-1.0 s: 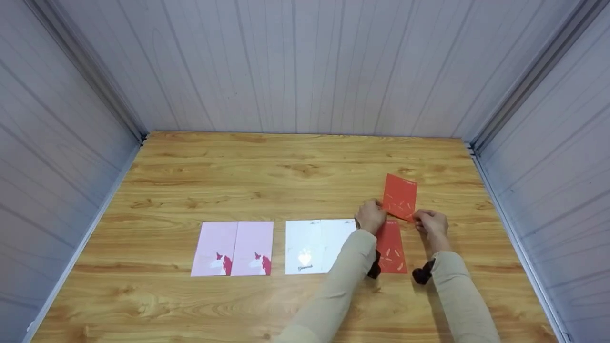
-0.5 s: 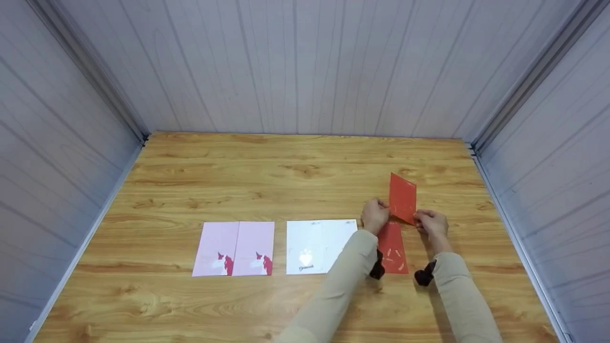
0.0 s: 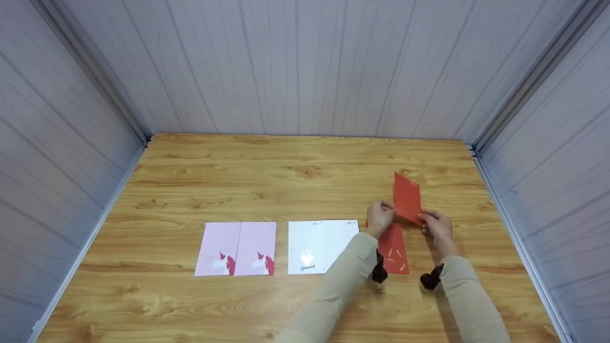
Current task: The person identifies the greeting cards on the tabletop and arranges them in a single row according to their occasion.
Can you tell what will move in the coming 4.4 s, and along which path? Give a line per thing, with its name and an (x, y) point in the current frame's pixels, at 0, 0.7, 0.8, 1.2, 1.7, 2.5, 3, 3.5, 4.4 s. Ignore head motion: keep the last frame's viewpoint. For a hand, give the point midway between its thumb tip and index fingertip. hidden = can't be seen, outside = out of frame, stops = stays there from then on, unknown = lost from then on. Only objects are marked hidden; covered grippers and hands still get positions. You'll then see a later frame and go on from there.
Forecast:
red greeting card: (407, 199) (408, 202) (409, 203) (417, 209) (423, 220) (427, 232) (427, 237) (427, 242) (424, 247)
left hand: (391, 209) (390, 210) (391, 211) (396, 217) (403, 228) (406, 232) (407, 236) (406, 241) (404, 247)
right hand: (417, 211) (424, 209) (424, 208) (430, 206) (437, 212) (441, 226) (440, 229) (440, 234) (440, 239)

